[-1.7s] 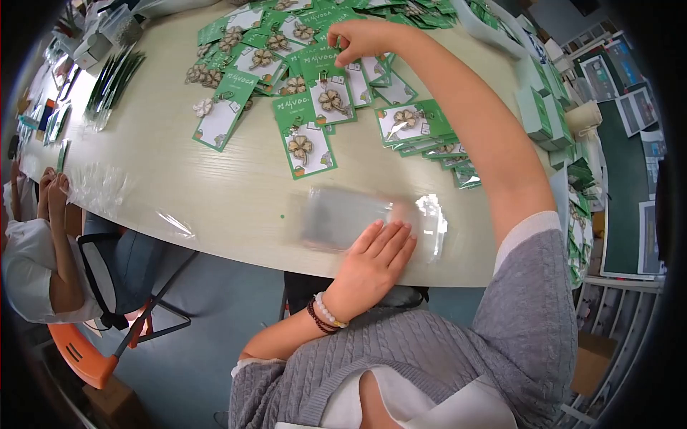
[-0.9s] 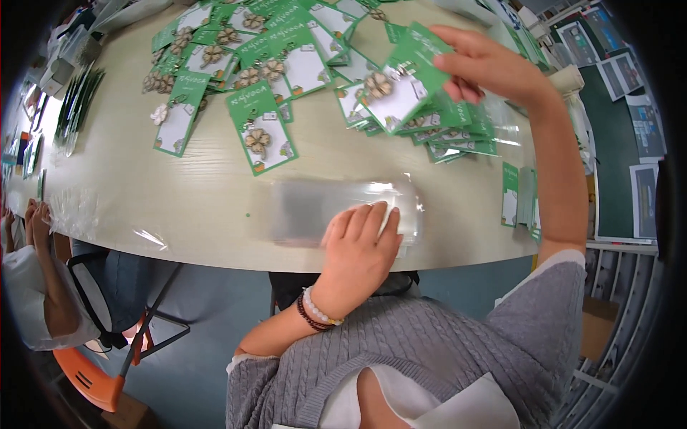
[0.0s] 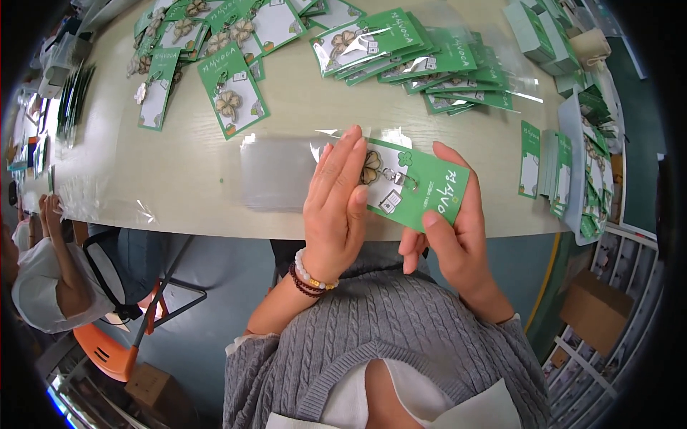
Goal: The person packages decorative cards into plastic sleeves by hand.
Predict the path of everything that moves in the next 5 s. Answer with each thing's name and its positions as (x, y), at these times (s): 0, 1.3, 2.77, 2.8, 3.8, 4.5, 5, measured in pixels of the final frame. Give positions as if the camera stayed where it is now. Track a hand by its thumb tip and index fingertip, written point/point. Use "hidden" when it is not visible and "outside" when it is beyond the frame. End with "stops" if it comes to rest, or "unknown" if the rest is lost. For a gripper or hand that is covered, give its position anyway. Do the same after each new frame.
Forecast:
green card with clover keychain: (408, 184) (383, 176) (355, 48) (354, 50) (338, 42) stops
green card with clover keychain: (233, 92) (233, 92) (233, 92) (233, 92) (233, 94) (155, 50) (154, 52)
clear plastic sleeve: (317, 172) (312, 170) (378, 41) (376, 43) hidden hidden hidden
left hand: (361, 182)/(358, 138) (386, 206)/(393, 155) (376, 183)/(353, 125) (360, 174)/(333, 119) (304, 161)/(260, 125) (247, 77)/(197, 57) (266, 75)/(181, 44)
right hand: (430, 211)/(436, 147) (415, 203)/(413, 143) (415, 10)/(410, 21) (423, 10)/(420, 21) (234, 67)/(235, 46) outside outside

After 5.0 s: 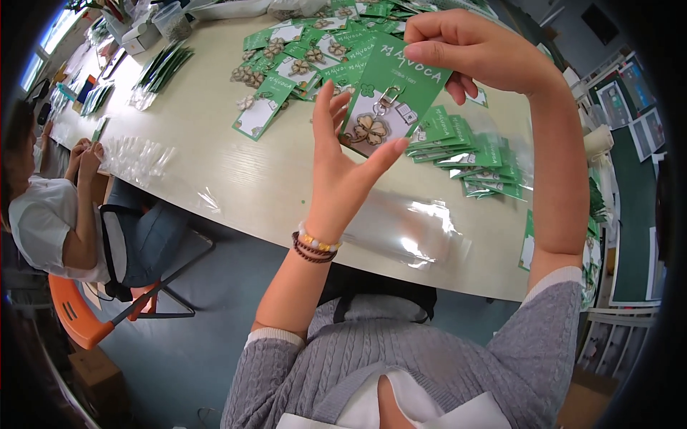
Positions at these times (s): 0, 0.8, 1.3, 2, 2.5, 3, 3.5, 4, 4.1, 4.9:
green card with clover keychain: (393, 99) (443, 113) (506, 184) (486, 236) (462, 235) (446, 251) (408, 221) (520, 134) (542, 123) (428, 127)
clear plastic sleeve: (399, 227) (399, 227) (376, 221) (380, 222) (380, 222) (376, 219) (397, 219) (527, 150) (551, 144) (441, 128)
left hand: (392, 137)/(336, 86) (376, 209)/(365, 154) (398, 259)/(410, 238) (400, 240)/(402, 227) (421, 240)/(419, 211) (425, 234)/(427, 203) (439, 247)/(447, 212) (463, 275)/(479, 235) (460, 280)/(481, 241) (409, 161)/(406, 114)
right hand: (406, 53)/(427, 66) (461, 63)/(471, 81) (532, 165)/(531, 169) (524, 227)/(518, 222) (501, 247)/(502, 224) (477, 257)/(479, 229) (457, 235)/(442, 213) (550, 173)/(541, 159) (541, 167)/(533, 151) (522, 164)/(513, 184)

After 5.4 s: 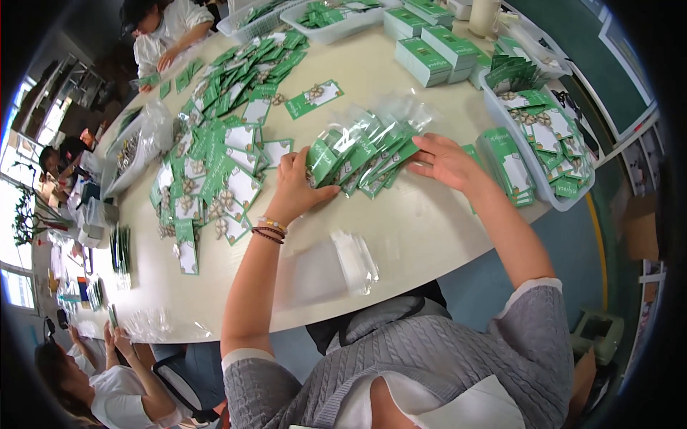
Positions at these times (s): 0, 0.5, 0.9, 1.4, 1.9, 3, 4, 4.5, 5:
green card with clover keychain: (187, 247) (187, 247) (187, 247) (187, 247) (187, 247) (187, 247) (197, 249) (356, 202) (405, 229)
bunch of sleeved green cards: (365, 152) (375, 131) (382, 126) (378, 108) (163, 163) (126, 245) (129, 233) stops
clear plastic sleeve: (327, 268) (327, 268) (327, 268) (327, 268) (327, 268) (327, 268) (327, 268) (327, 268) (308, 272)
left hand: (335, 192)/(304, 149) (368, 159)/(341, 121) (389, 127)/(360, 108) (392, 142)/(337, 99) (161, 180)/(157, 170) (138, 237)/(133, 225) (220, 261)/(190, 241) (337, 290)/(335, 273) (324, 285)/(322, 282)
right hand: (417, 137)/(411, 136) (392, 115)/(391, 124) (404, 89)/(389, 96) (373, 117)/(373, 94) (156, 174)/(152, 150) (137, 239)/(129, 246) (197, 226)/(206, 213) (354, 166)/(356, 163) (432, 201)/(426, 200)

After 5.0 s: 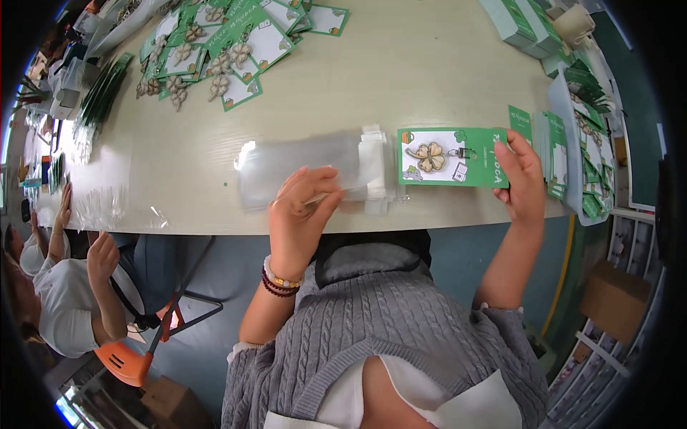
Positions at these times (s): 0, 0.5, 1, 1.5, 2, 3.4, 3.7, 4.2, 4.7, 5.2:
green card with clover keychain: (453, 158) (434, 177) (401, 186) (397, 184) (368, 180) (392, 54) stops
green card with clover keychain: hidden hidden hidden hidden hidden (281, 16) (288, 18) (323, 17) (427, 137) (396, 176)
clear plastic sleeve: (311, 169) (307, 171) (306, 171) (302, 170) (318, 169) (396, 54) stops
left hand: (335, 190)/(333, 186) (352, 188)/(353, 166) (354, 174)/(350, 144) (357, 189)/(355, 153) (383, 204)/(384, 161) (365, 209)/(363, 178) (367, 208)/(366, 180) (356, 186)/(355, 174) (351, 172)/(338, 169) (352, 180)/(345, 176)
right hand: (495, 142)/(485, 138) (480, 178)/(468, 157) (441, 194)/(432, 165) (432, 175)/(416, 154) (421, 177)/(395, 150) outside (258, 23)/(246, 9) outside (464, 141)/(463, 109) (420, 182)/(414, 142)

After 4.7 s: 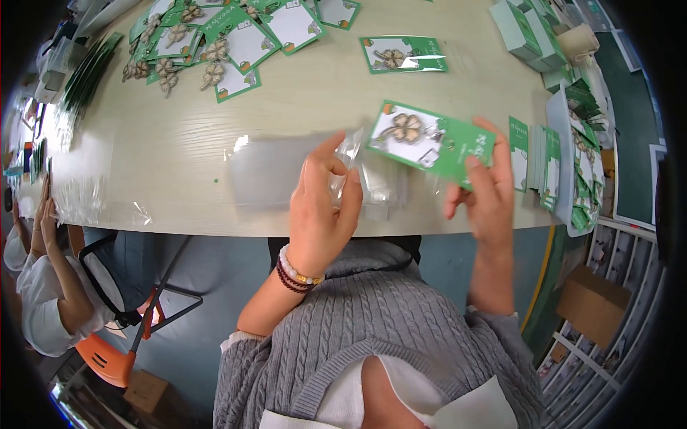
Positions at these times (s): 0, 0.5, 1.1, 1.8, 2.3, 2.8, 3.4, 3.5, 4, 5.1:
green card with clover keychain: (432, 144) (400, 182) (385, 183) (349, 176) (323, 145) (404, 47) (393, 50) stops
green card with clover keychain: (290, 20) (290, 20) (290, 20) (290, 20) (290, 20) (290, 20) (281, 25) (282, 26) (293, 6) (408, 172)
clear plastic sleeve: (311, 172) (302, 172) (301, 172) (344, 175) (331, 143) (419, 44) (403, 50) stops
clear plastic sleeve: hidden hidden hidden hidden hidden (322, 167) (322, 167) (322, 167) (313, 171) (305, 171)
left hand: (354, 176)/(341, 172) (355, 184)/(349, 179) (359, 195)/(365, 150) (383, 213)/(389, 162) (417, 232)/(448, 204) (396, 225)/(408, 178) (371, 194)/(363, 160) (370, 193)/(361, 161) (361, 197)/(359, 174) (345, 180)/(349, 142)
right hand: (471, 153)/(470, 119) (426, 191)/(421, 149) (417, 187)/(407, 148) (395, 189)/(387, 147) (400, 148)/(395, 153) (454, 27)/(444, 33) (294, 13)/outside (295, 15)/outside outside (437, 187)/(438, 136)

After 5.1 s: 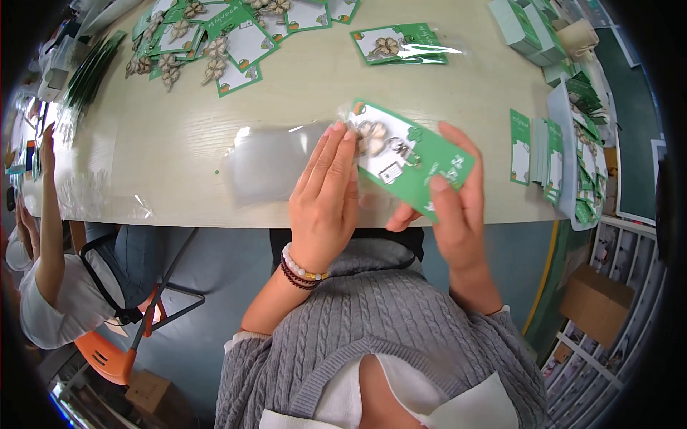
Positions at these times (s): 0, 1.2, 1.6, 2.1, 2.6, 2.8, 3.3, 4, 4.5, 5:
green card with clover keychain: (410, 159) (397, 172) (364, 170) (334, 143) (391, 33) (402, 36) (375, 41) stops
green card with clover keychain: hidden hidden hidden hidden outside outside outside (393, 17) (437, 126) (410, 132)
clear plastic sleeve: (306, 161) (307, 161) (348, 164) (348, 143) (403, 30) (413, 33) (382, 40) stops
left hand: (347, 169)/(350, 131) (370, 183)/(378, 142) (388, 194)/(395, 149) (417, 211)/(431, 161) (389, 199)/(387, 151) (375, 189)/(372, 154) (372, 194)/(366, 158) (355, 164)/(349, 160) (348, 154)/(335, 157) (330, 152)/(320, 115)
right hand: (440, 175)/(440, 125) (429, 182)/(413, 139) (418, 161)/(393, 138) (403, 150)/(397, 144) (440, 10)/(449, 27) (450, 12)/(462, 23) outside outside (485, 136)/(481, 92) (451, 165)/(469, 111)

